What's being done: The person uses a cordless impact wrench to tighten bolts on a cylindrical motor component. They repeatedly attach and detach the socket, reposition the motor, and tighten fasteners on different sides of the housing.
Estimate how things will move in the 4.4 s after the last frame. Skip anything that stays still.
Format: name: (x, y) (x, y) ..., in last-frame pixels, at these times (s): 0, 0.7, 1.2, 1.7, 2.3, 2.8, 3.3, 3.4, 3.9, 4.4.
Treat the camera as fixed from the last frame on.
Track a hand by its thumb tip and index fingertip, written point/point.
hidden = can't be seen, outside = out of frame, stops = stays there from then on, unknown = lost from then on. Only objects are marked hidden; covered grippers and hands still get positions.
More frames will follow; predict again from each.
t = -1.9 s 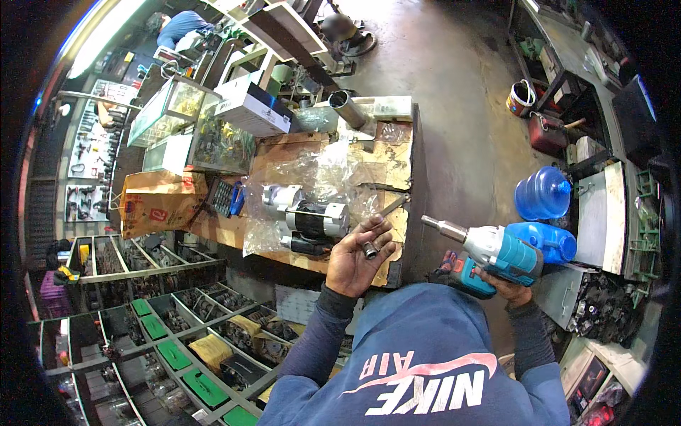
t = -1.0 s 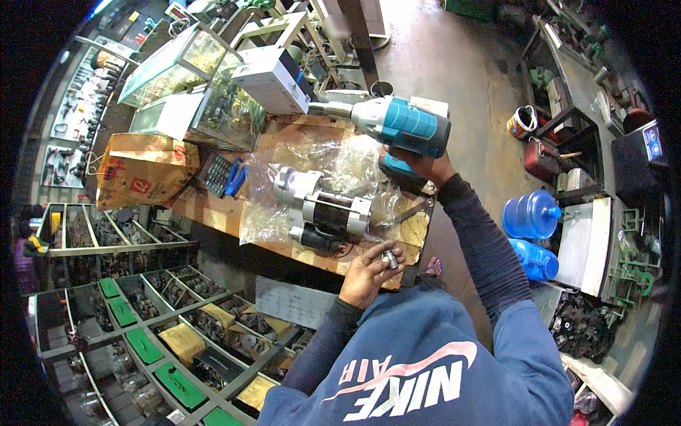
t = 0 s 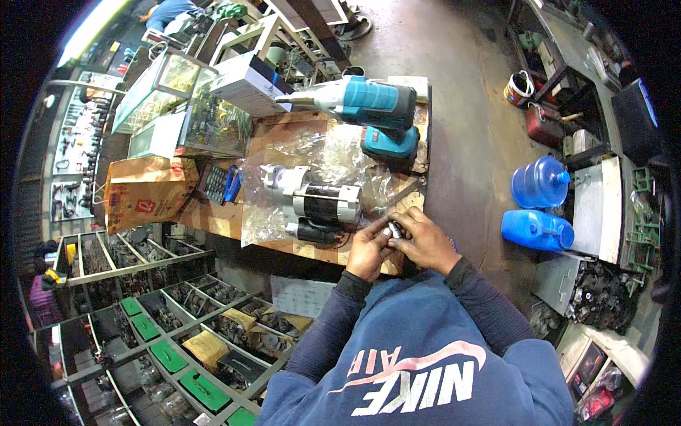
short chrome socket: (395, 230) (380, 249) hidden hidden hidden hidden (393, 213) (390, 213) (403, 209) (398, 219)
left hand: (388, 232)/(392, 217) (359, 215)/(359, 204) (343, 204)/(343, 184) (351, 212)/(363, 191) (353, 209)/(358, 196) stops
right hand: (394, 245)/(394, 219) (361, 244)/(375, 226) (358, 222)/(367, 214) (365, 210)/(370, 202) (365, 208)/(370, 200) (368, 205)/(371, 202) (377, 218)/(390, 193) (374, 221)/(391, 199) (386, 212)/(400, 198) (391, 229)/(403, 212)

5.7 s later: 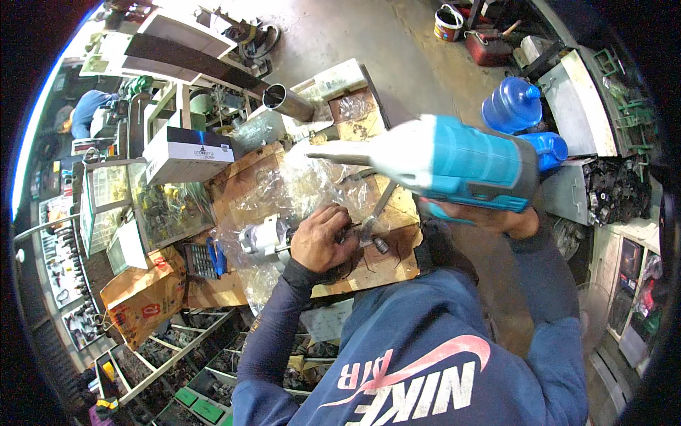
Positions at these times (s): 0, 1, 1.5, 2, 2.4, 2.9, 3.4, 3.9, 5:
teal cordless impact wrench: (460, 168) (443, 218) (437, 220) (436, 220) (434, 219) (439, 213) (436, 226) (439, 233) (436, 226)
long socket with screwdriver bit: (340, 153) (382, 222) (379, 226) (379, 228) (380, 229) (384, 224) (380, 234) stops
silver and black starter motor: (293, 239) (297, 239) (300, 239) (298, 243) (300, 242) (302, 235) (310, 231) (317, 232) (323, 228)
left hand: (352, 238)/(346, 220) (350, 241)/(348, 226) (346, 256)/(329, 211) (343, 264)/(325, 216) (344, 264)/(326, 216) (343, 244)/(345, 230) (322, 216)/(319, 213) stops
right hand: (427, 213)/(422, 168) (434, 252)/(427, 246) (431, 255)/(423, 251) (431, 258)/(425, 253) (431, 255)/(423, 253) (434, 248)/(425, 246) (427, 259)/(434, 265) (428, 263)/(432, 269) (427, 259)/(430, 263)

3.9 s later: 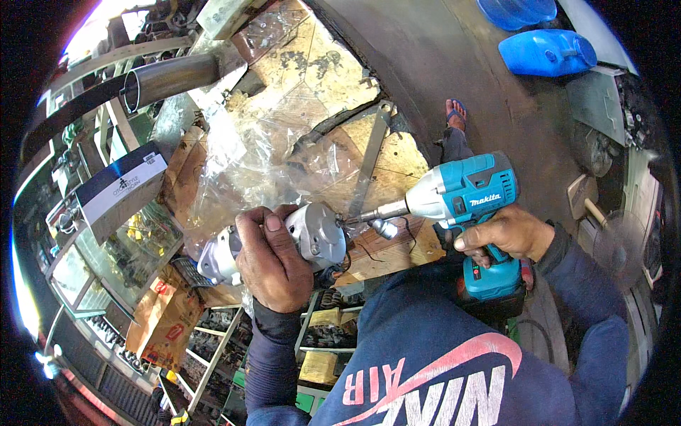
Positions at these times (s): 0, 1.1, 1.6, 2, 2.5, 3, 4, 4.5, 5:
teal cordless impact wrench: (470, 202) (465, 195) (464, 192) (458, 190) (467, 196) (487, 209) (481, 187) (516, 181) hidden
long socket with screwdriver bit: (383, 212) (378, 207) (376, 210) (374, 209) (384, 224) (375, 240) (380, 213) (412, 186) hidden
silver and black starter motor: (277, 247) (280, 244) (274, 257) (274, 257) (275, 258) (271, 259) (269, 251) (263, 244) (258, 248)
left hand: (269, 216)/(271, 214) (271, 218)/(274, 216) (277, 140)/(275, 114) (265, 156)/(226, 130) (327, 273)/(294, 215) (320, 280)/(288, 221) (326, 269)/(284, 213) (312, 261)/(274, 196) (359, 205)/(344, 194)
right hand: (456, 243)/(463, 247) (454, 241)/(459, 243) (448, 232)/(451, 230) (449, 233)/(448, 228) (447, 234)/(446, 232) (468, 247)/(463, 236) (465, 228)/(456, 214) (481, 217)/(476, 200) (466, 143)/outside

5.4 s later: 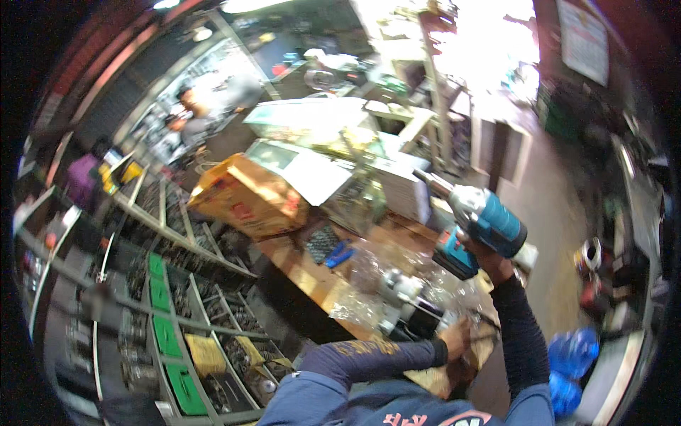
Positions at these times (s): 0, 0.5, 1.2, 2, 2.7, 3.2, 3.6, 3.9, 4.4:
teal cordless impact wrench: (481, 224) (415, 220) (412, 212) (412, 212) (412, 212) (412, 212) (412, 212) (412, 210) (434, 195)
short chrome socket: (472, 359) (472, 359) (472, 359) (472, 359) (469, 364) (457, 375) (383, 328) (359, 216) (384, 187)
long socket with screwdriver bit: (434, 182) (403, 185) (370, 189) (370, 189) (370, 189) (370, 189) (370, 189) (368, 190) (420, 248)
left hand: (458, 349)/(456, 341) (457, 356)/(461, 347) (468, 307)/(471, 299) (483, 288)/(484, 279) (419, 318)/(421, 313) (417, 353)/(422, 352) (397, 302)/(400, 317) (350, 181)/(370, 191) (364, 132)/(372, 156)
right hand: (455, 235)/(459, 223) (401, 234)/(403, 218) (451, 244)/(452, 221) (499, 305)/(503, 300) (458, 368)/(469, 360) (447, 376)/(458, 366) (442, 293)/(453, 275) (402, 225)/(407, 206) (411, 226)/(417, 184)

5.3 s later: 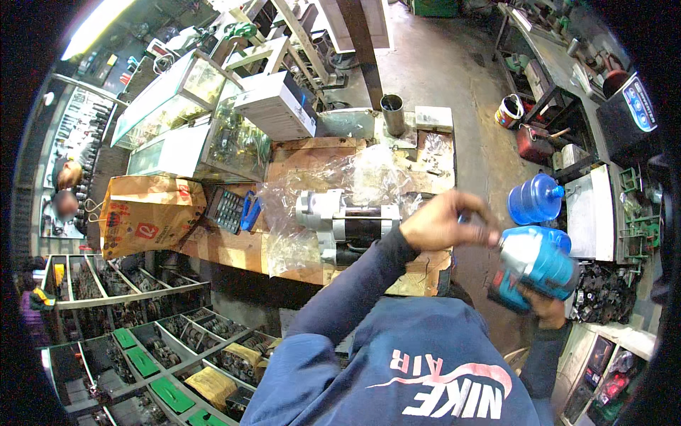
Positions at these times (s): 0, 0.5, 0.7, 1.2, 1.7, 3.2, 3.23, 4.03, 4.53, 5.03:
teal cordless impact wrench: (535, 266) (510, 327) (505, 333) (527, 320) (550, 282) (531, 270) (533, 270) (531, 272) (533, 273) (524, 274)
short chrome socket: hidden hidden hidden hidden hidden (495, 230) (495, 229) (493, 238) (493, 245) (479, 246)
long socket with screwdriver bit: (484, 236) (455, 318) (449, 324) (470, 319) (387, 169) (430, 147) (430, 147) (430, 147) (430, 147) hidden
left hand: (497, 240)/(492, 228) (454, 332)/(455, 310) (445, 341)/(449, 314) (458, 343)/(452, 321) (397, 179)/(380, 167) (483, 221)/(488, 214) (486, 225)/(491, 214) (487, 240)/(491, 233) (482, 255)/(490, 238) (478, 246)/(481, 244)
right hand: (511, 284)/(527, 252) (505, 356)/(509, 314) (495, 352)/(495, 322) (516, 335)/(521, 302) (526, 295)/(533, 275) (495, 284)/(507, 256) (497, 284)/(509, 256) (500, 292)/(512, 264) (501, 292)/(507, 268) (496, 299)/(514, 264)

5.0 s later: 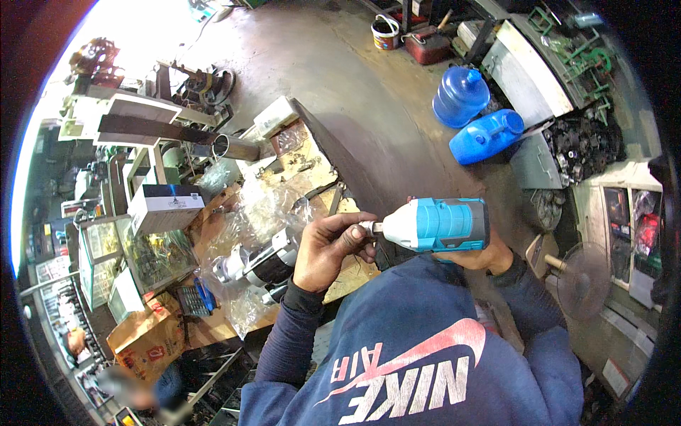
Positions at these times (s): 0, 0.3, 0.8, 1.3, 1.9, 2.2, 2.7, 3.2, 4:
teal cordless impact wrench: (438, 226) (436, 225) (436, 230) (437, 248) (441, 258) (443, 261) (441, 270) (437, 281) (432, 293)
short chrome socket: (365, 228) (360, 227) (362, 230) (353, 233) (359, 243) (358, 248) (356, 258) (352, 273) (353, 288)
left hand: (363, 230)/(373, 219) (364, 237)/(363, 216) (360, 240)/(358, 221) (353, 246)/(354, 221) (365, 260)/(366, 229) (366, 263)/(368, 235) (358, 260)/(365, 250) (346, 245)/(359, 277) (358, 274)/(366, 281)
right hand: (432, 257)/(430, 211) (429, 260)/(425, 212) (428, 266)/(423, 219) (437, 277)/(435, 229) (450, 288)/(436, 241) (448, 290)/(435, 241) (441, 288)/(429, 250) (435, 299)/(422, 262) (433, 293)/(420, 266)

